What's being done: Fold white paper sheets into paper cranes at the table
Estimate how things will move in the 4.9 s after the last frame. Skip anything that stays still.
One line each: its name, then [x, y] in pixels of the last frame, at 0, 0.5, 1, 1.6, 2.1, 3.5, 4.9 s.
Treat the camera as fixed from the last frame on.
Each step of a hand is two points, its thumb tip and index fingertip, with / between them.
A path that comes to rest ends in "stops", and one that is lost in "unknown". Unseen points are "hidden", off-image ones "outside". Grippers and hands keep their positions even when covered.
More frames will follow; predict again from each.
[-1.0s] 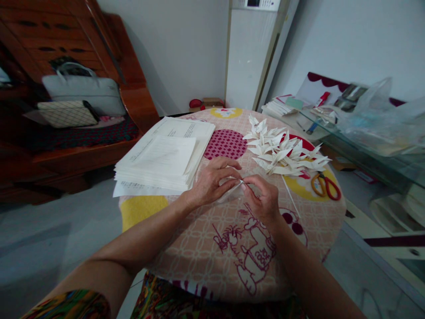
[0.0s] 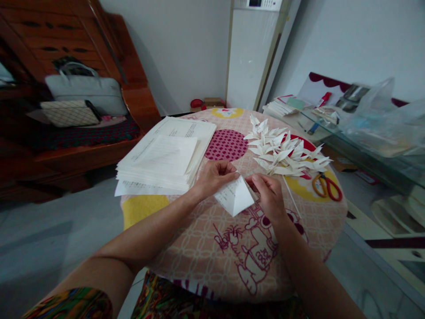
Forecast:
left hand: [241, 175]/[234, 178] [238, 173]/[232, 176] [236, 179]/[235, 176] [230, 186]/[238, 190] [229, 202]/[239, 203] [232, 207]/[238, 208] [230, 222]/[244, 214]
right hand: [252, 176]/[244, 184] [246, 183]/[244, 187] [245, 183]/[245, 190] [244, 188]/[246, 191] [249, 192]/[247, 192] [243, 207]/[243, 194] [249, 189]/[243, 189]

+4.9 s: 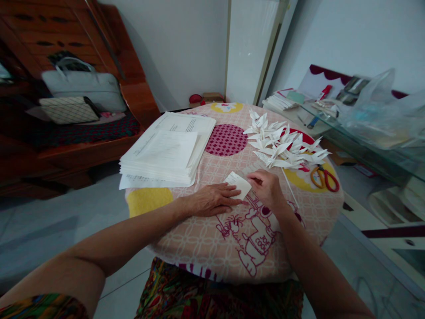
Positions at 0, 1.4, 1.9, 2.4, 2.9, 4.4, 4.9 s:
left hand: [231, 212]/[244, 205] [230, 217]/[242, 205] [229, 216]/[242, 204] [229, 216]/[242, 205] [230, 217]/[243, 206] [226, 213]/[239, 206] [227, 203]/[237, 198]
right hand: [249, 182]/[243, 181] [249, 182]/[248, 185] [245, 182]/[250, 186] [245, 183]/[251, 188] [243, 178]/[240, 180] [247, 182]/[250, 184] [244, 183]/[244, 180]

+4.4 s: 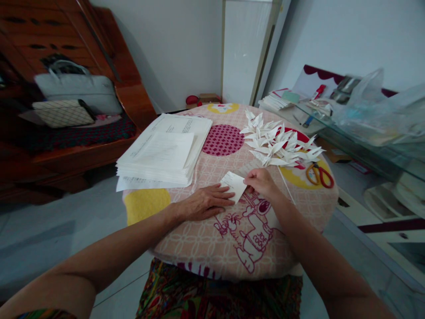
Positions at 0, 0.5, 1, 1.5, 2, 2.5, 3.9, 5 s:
folded white origami paper: [234, 186] [234, 186] [233, 175] [234, 182] [233, 186] stops
left hand: [224, 212]/[236, 205] [225, 202]/[235, 197] [229, 176]/[230, 166] [231, 176]/[235, 167] [233, 178]/[239, 170] [227, 177]/[234, 173] [226, 199]/[233, 193] [227, 197]/[231, 191]
right hand: [244, 182]/[247, 183] [241, 183]/[241, 179] [244, 175]/[247, 174] [245, 180]/[245, 174] [246, 188]/[246, 185] [242, 192]/[237, 192] [236, 200]/[236, 200] [237, 194]/[237, 199]

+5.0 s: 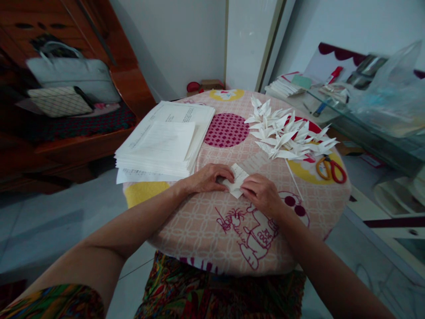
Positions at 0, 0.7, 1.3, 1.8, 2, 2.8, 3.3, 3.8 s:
left hand: [230, 191]/[234, 185] [231, 183]/[230, 185] [231, 181]/[227, 184] [232, 180]/[227, 183] [232, 180]/[227, 183] [231, 181]/[227, 183] [218, 181]/[219, 182] [220, 178]/[219, 181]

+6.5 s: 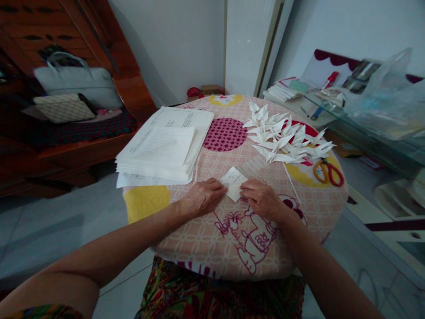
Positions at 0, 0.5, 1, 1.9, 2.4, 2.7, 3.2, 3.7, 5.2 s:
folded white origami paper: [233, 183] [233, 183] [235, 180] [247, 176] [241, 180] [242, 184] stops
left hand: [222, 195]/[225, 195] [227, 184]/[219, 181] [227, 180]/[225, 178] [246, 177]/[246, 163] [240, 174]/[250, 161] [242, 178]/[247, 172] [237, 186]/[240, 188] [232, 187]/[238, 181] [234, 187]/[235, 190]
right hand: [247, 195]/[240, 200] [247, 195]/[240, 200] [249, 189]/[241, 187] [252, 178]/[252, 176] [247, 187]/[246, 175] [247, 192]/[244, 186] [242, 203]/[241, 192] [245, 197]/[243, 197] [247, 185]/[245, 187]

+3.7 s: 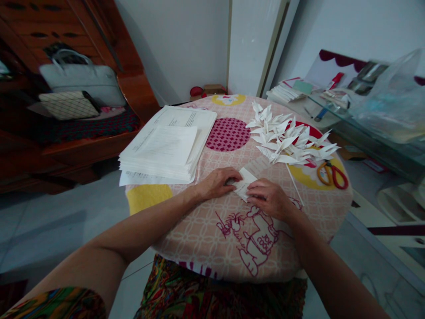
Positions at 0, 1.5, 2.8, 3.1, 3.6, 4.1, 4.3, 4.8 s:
left hand: [234, 188]/[241, 181] [236, 187]/[237, 191] [230, 194]/[244, 191] [232, 195]/[244, 193] stops
right hand: [248, 198]/[245, 198] [249, 185]/[247, 187] [250, 186]/[247, 185] [249, 186]/[246, 185] [263, 182]/[257, 182] [260, 184]/[257, 186] [259, 184]/[258, 186] [256, 185]/[257, 187]

